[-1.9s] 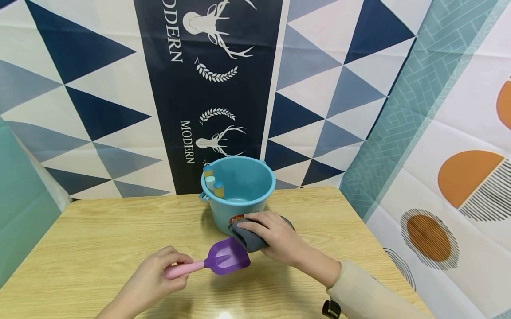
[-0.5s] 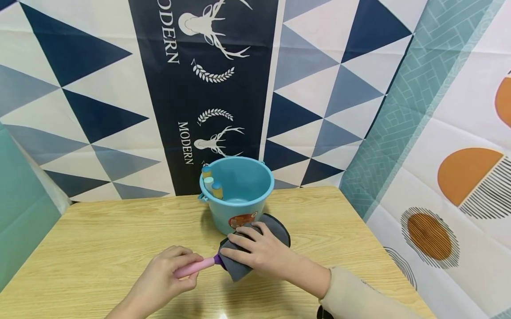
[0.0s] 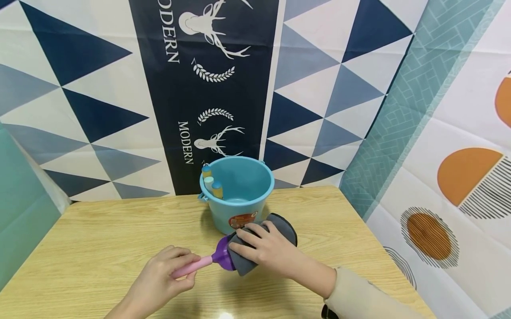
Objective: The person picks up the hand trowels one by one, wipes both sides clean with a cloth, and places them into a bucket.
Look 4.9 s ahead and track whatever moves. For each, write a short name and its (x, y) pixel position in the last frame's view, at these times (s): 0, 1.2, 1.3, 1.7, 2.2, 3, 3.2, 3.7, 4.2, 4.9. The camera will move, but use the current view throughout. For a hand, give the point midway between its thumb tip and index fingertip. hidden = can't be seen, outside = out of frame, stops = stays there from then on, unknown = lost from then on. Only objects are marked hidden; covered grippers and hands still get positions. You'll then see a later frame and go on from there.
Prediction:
purple trowel with pink handle: (216, 258) (215, 249) (213, 248) (215, 246) (217, 244) (221, 249) (220, 249) (213, 250) (215, 247) (219, 242)
gray and yellow cloth: (259, 243) (262, 238) (266, 238) (260, 238) (262, 243) (257, 235) (261, 233) (268, 230) (275, 234) (271, 235)
left hand: (206, 269) (205, 260) (203, 260) (206, 257) (207, 255) (212, 259) (211, 259) (202, 261) (202, 259) (208, 255)
right hand: (247, 250) (249, 246) (252, 243) (244, 241) (245, 248) (241, 240) (245, 240) (262, 228) (269, 212) (268, 208)

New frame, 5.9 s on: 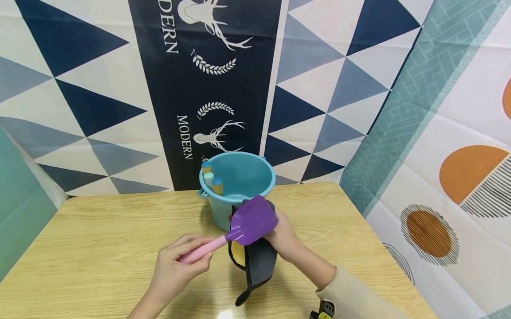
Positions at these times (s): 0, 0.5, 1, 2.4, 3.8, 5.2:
purple trowel with pink handle: (230, 236) (233, 241) (231, 235) (220, 224) (222, 215) (217, 210)
gray and yellow cloth: (257, 248) (259, 247) hidden (260, 236) (256, 235) (249, 235)
left hand: (220, 250) (222, 253) (221, 248) (211, 238) (213, 231) (211, 227)

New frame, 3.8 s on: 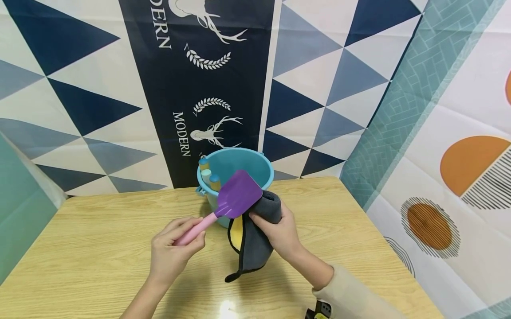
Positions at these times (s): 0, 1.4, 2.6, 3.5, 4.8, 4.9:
purple trowel with pink handle: (219, 213) (214, 208) (223, 213) (225, 223) (227, 229) (228, 231)
gray and yellow cloth: (254, 232) (247, 232) (243, 239) (256, 229) (260, 223) (258, 228)
left hand: (210, 229) (208, 225) (216, 230) (216, 238) (218, 242) (219, 243)
right hand: (262, 203) (255, 210) (249, 213) (267, 200) (272, 197) (271, 198)

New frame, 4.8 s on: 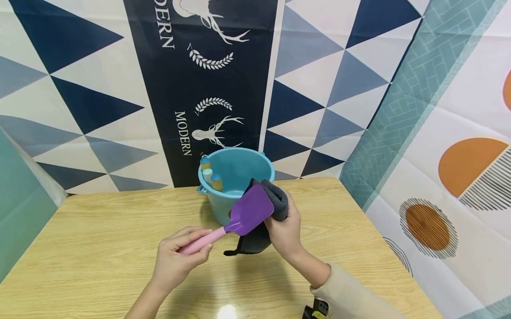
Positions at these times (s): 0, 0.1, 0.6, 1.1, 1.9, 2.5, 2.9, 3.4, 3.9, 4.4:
purple trowel with pink handle: (228, 228) (229, 229) (233, 231) (225, 224) (233, 217) (229, 211) (225, 208) (226, 202) (224, 201) (223, 197)
gray and yellow cloth: (262, 222) (260, 227) (247, 237) (257, 226) (248, 232) (251, 229) (253, 224) (243, 233) (256, 218) (254, 221)
left hand: (220, 240) (220, 242) (223, 243) (217, 237) (225, 231) (220, 226) (219, 224) (220, 219) (217, 218) (218, 214)
right hand: (274, 196) (273, 197) (266, 202) (270, 199) (260, 205) (260, 205) (263, 200) (252, 210) (269, 197) (267, 200)

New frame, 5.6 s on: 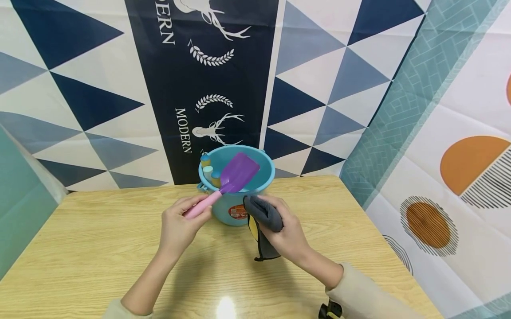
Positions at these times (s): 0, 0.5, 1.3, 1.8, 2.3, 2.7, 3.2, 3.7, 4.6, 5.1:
purple trowel with pink handle: (224, 190) (224, 189) (229, 188) (234, 187) (236, 186) (232, 186) stops
gray and yellow cloth: (263, 223) (270, 224) (272, 225) (273, 225) (274, 224) (272, 225) (270, 226) (271, 227) (279, 231) (283, 230)
left hand: (217, 203) (217, 201) (224, 197) (229, 193) (232, 189) (236, 185) (239, 184) (243, 181) stops

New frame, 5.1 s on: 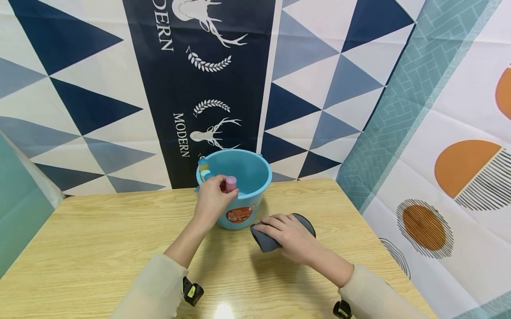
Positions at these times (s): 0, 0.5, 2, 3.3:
gray and yellow cloth: (280, 233) (282, 231) (275, 240) (273, 247)
right hand: (274, 234) (274, 234) (263, 243) (258, 260)

